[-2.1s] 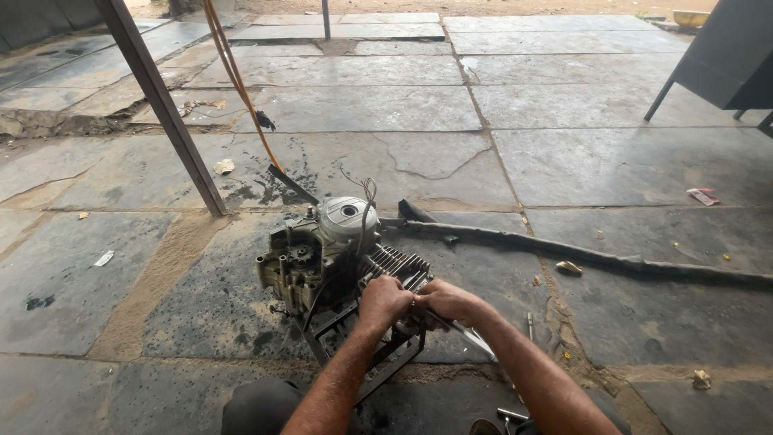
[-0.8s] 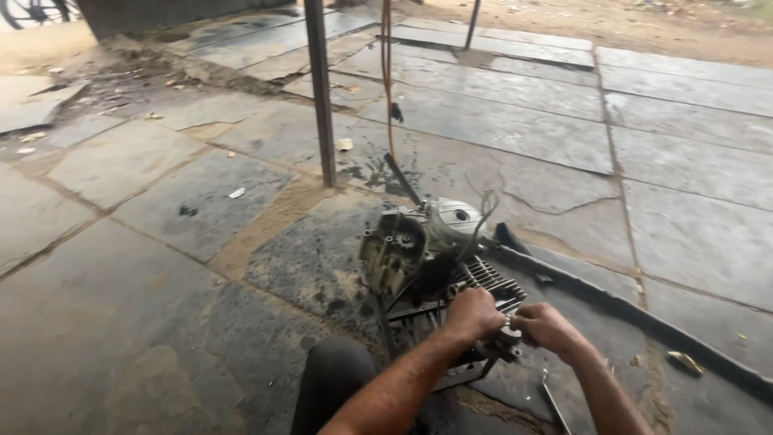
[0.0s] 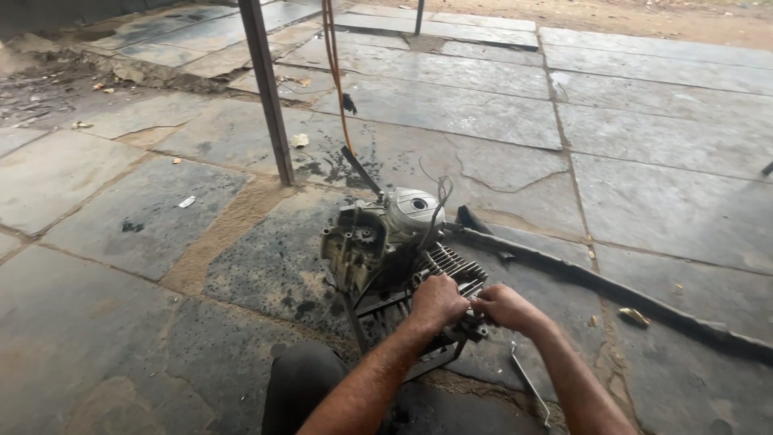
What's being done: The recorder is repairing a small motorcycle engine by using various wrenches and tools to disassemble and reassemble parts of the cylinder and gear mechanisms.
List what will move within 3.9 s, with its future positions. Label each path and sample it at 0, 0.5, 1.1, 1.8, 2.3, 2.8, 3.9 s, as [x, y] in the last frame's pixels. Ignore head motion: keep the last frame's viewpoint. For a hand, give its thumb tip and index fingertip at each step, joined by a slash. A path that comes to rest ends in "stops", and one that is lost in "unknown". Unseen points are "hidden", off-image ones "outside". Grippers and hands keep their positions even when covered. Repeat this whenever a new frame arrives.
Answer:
large silver ring spanner: hidden [513, 339] [500, 358] [514, 319] [519, 320] [524, 321] hidden
right hand: [473, 303]/[476, 313] [472, 310]/[468, 319] [470, 313]/[465, 321] [469, 302]/[471, 310] [475, 303]/[472, 315] [470, 300]/[469, 306] [475, 322]/[475, 319]

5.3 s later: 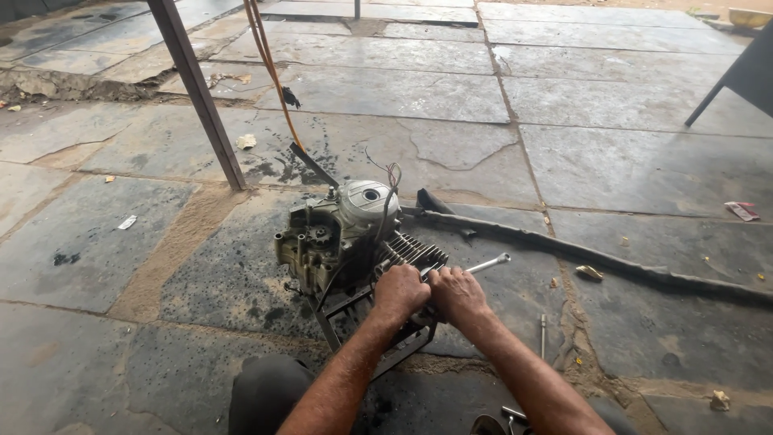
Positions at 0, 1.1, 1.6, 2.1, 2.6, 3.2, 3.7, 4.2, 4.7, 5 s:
large silver ring spanner: [471, 269] [482, 313] [481, 299] [481, 286] [483, 296] [484, 308] [484, 281] [468, 333] [476, 272] [472, 329]
right hand: [439, 298]/[442, 285] [431, 307]/[438, 296] [429, 308]/[438, 300] [434, 306]/[442, 293] [421, 315]/[437, 308] [430, 307]/[438, 294] [440, 298]/[443, 285] [433, 314]/[445, 306] [443, 291]/[445, 282] [440, 306]/[447, 305]

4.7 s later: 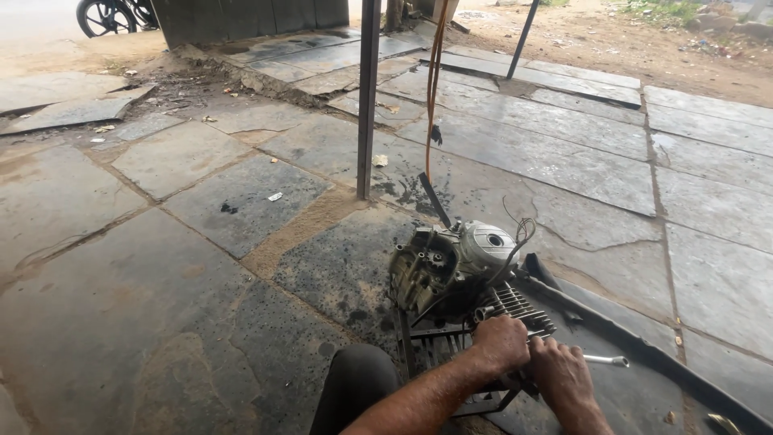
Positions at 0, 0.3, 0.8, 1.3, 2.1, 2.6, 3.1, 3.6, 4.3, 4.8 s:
large silver ring spanner: [581, 356] [557, 415] [589, 369] [601, 412] [584, 388] [589, 414] outside [577, 364] [588, 391] outside
right hand: [536, 361]/[541, 353] [528, 376]/[534, 378] [530, 369]/[541, 363] [542, 372]/[547, 366] [542, 374]/[538, 372] [548, 382]/[547, 378] [529, 389]/[531, 393] [536, 368]/[540, 360] [522, 375]/[540, 369] [515, 378]/[526, 386]

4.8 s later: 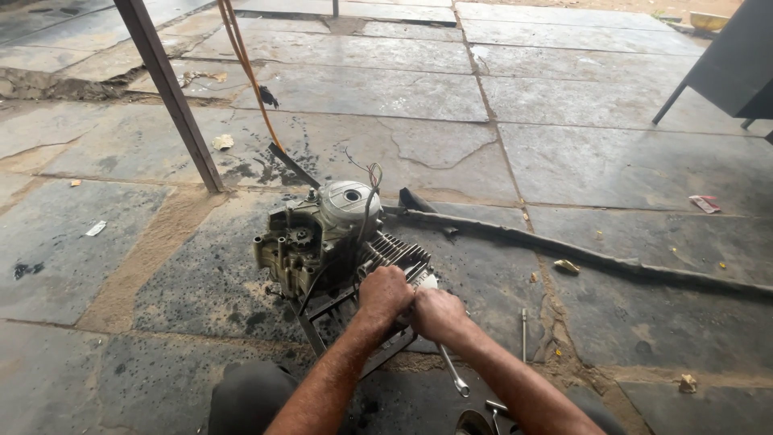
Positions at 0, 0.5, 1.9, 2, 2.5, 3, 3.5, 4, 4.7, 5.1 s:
large silver ring spanner: [442, 352] [478, 305] [528, 271] [531, 267] [529, 260] [487, 261] [500, 256] [503, 263] [496, 276] [499, 281]
left hand: [407, 282]/[396, 284] [403, 297]/[393, 296] outside/[403, 408] outside/[406, 409] [422, 421]/[412, 400] [402, 344]/[393, 344] [408, 285]/[392, 282] [389, 284]/[392, 285] [396, 289]/[393, 289] [399, 291]/[384, 293]
right hand: [412, 311]/[423, 312] [462, 279]/[464, 278] [527, 246]/[526, 240] [531, 245]/[529, 238] [513, 259]/[509, 248] [480, 262]/[472, 259] [491, 255]/[486, 254] [496, 261]/[490, 261] [489, 268]/[483, 262] [489, 273]/[486, 264]

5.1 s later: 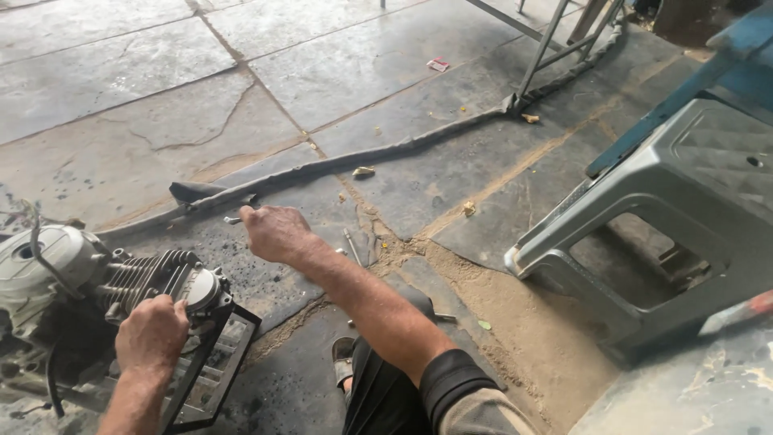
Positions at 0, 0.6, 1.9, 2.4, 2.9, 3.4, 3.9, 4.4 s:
large silver ring spanner: [275, 232] [287, 226] [7, 394] [74, 414] [127, 430] [204, 361] [186, 384] [249, 341]
offset ring spanner: [329, 282] [329, 282] [329, 282] [329, 282] [329, 282] [329, 282] [329, 282] [346, 284]
small silver spanner: hidden hidden [386, 335] [386, 335] [386, 335] [399, 339] [394, 318] [349, 273]
left hand: [185, 302]/[170, 313] [181, 309]/[170, 316] outside/[27, 358] unknown
right hand: [259, 230]/[254, 224] [266, 225]/[270, 219] [345, 144]/[346, 155] [465, 325]/[463, 332] [437, 378]/[443, 373] [390, 357]/[390, 353] [401, 357]/[403, 349] [352, 296]/[352, 292]

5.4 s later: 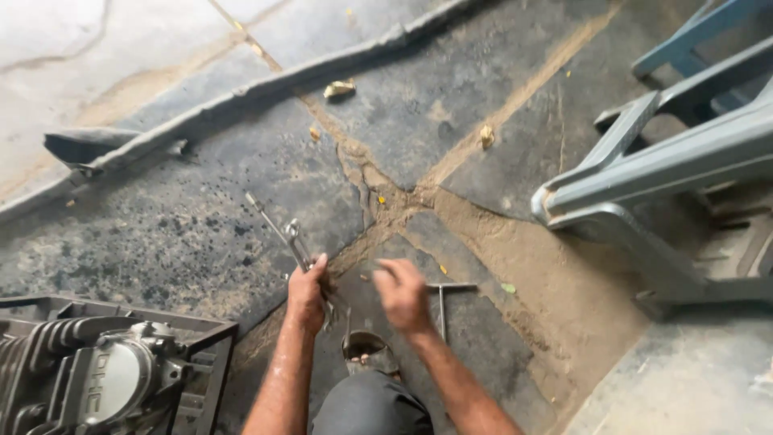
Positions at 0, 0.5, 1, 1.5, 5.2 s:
large silver ring spanner: [306, 263] [273, 304] [192, 292] [133, 277] hidden
offset ring spanner: [308, 268] [270, 333] [156, 400] outside hidden
small silver spanner: [309, 273] [265, 375] outside hidden hidden
long silver T-handle socket wrench: [297, 254] [266, 292] [190, 262] [85, 244] hidden
darker T-handle socket wrench: [443, 324] [438, 320] [226, 255] [157, 304] hidden
left hand: [324, 257]/[325, 258] [295, 287]/[295, 286] [160, 285]/[217, 249] [126, 257]/[156, 256] unknown
right hand: [381, 279]/[383, 265] [433, 314]/[436, 318] [287, 289]/[273, 248] [251, 332]/[251, 301] outside

